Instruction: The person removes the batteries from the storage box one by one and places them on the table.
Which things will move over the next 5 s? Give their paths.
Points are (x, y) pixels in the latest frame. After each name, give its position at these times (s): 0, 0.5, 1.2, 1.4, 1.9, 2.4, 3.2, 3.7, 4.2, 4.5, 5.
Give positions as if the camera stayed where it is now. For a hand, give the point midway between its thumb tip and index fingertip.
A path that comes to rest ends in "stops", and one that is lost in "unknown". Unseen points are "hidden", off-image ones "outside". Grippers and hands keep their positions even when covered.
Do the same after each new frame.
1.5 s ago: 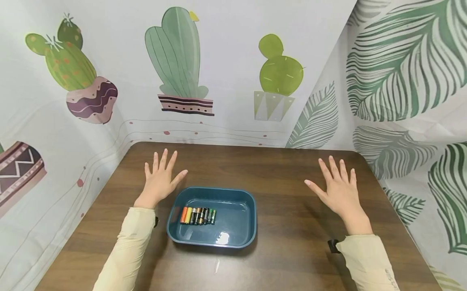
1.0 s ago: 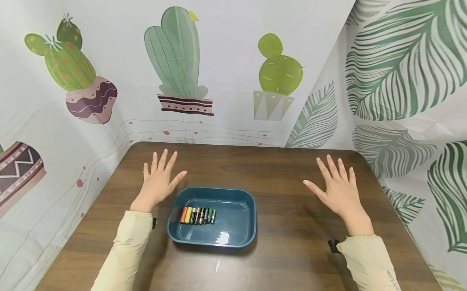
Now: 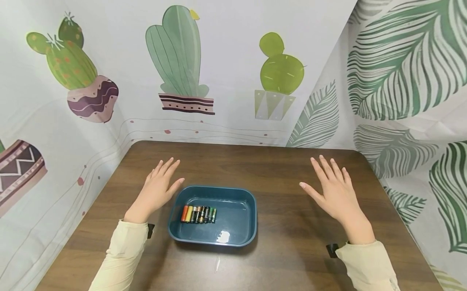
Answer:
left hand: (181, 171) (181, 178) (184, 185) (184, 187) stops
right hand: (308, 172) (300, 177) (293, 185) (291, 186) (289, 190) unknown

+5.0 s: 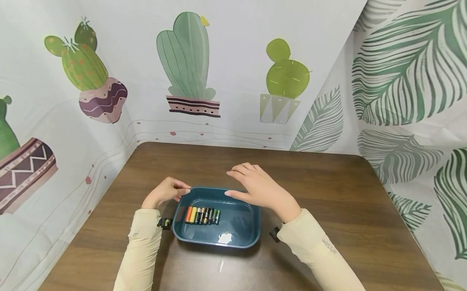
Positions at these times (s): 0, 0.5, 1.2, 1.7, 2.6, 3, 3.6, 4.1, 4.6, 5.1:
green battery: (217, 217) (217, 217) (217, 217) (217, 217) hidden hidden (217, 217) (217, 212) (218, 207) (219, 201)
right hand: (228, 184) (214, 189) (211, 207) (215, 217) (216, 219) (216, 218) (217, 216) (217, 217) (212, 210) (218, 202)

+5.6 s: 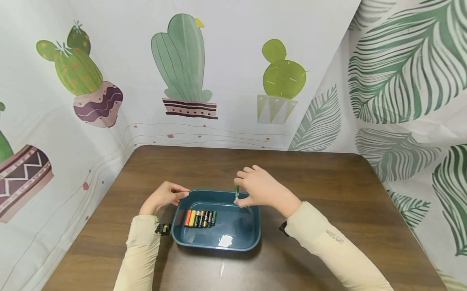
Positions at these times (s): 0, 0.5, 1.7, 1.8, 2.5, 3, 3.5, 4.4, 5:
green battery: (237, 193) (255, 191) (266, 212) stops
right hand: (238, 196) (256, 195) (268, 215) (267, 216) (266, 217) (267, 217) (268, 205) (243, 192) (221, 202)

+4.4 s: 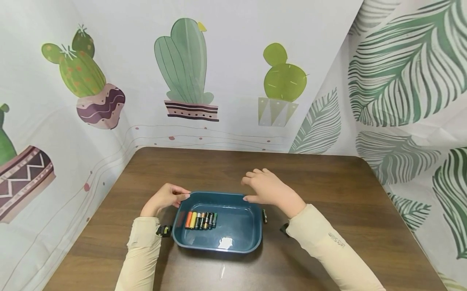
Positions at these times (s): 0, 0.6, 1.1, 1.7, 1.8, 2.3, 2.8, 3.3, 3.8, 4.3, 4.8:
green battery: (215, 221) (215, 221) (215, 221) hidden hidden hidden hidden hidden hidden (225, 205) (234, 199)
right hand: (244, 194) (222, 204) (213, 214) (212, 220) (213, 222) (213, 224) (214, 223) (216, 224) (216, 216) (224, 208) (234, 203)

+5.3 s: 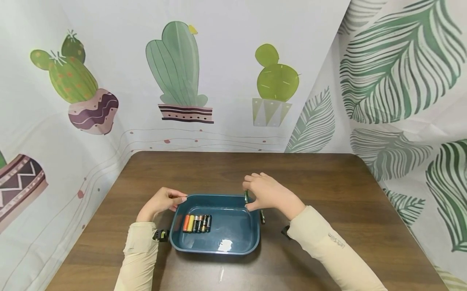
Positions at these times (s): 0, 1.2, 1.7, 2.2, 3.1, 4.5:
green battery: (247, 196) (266, 215) stops
right hand: (248, 202) (268, 217) (268, 218) (268, 218) (268, 205) (214, 196)

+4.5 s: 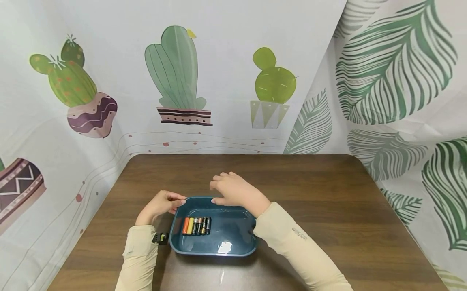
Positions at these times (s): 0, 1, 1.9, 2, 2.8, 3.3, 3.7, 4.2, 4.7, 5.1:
black battery: (209, 226) hidden hidden hidden hidden (220, 213) (229, 206) (249, 201) (265, 210) (270, 214)
right hand: (213, 198) (207, 225) (207, 229) (206, 228) (210, 228) (219, 217) (229, 210) (250, 206) (268, 212) (273, 217)

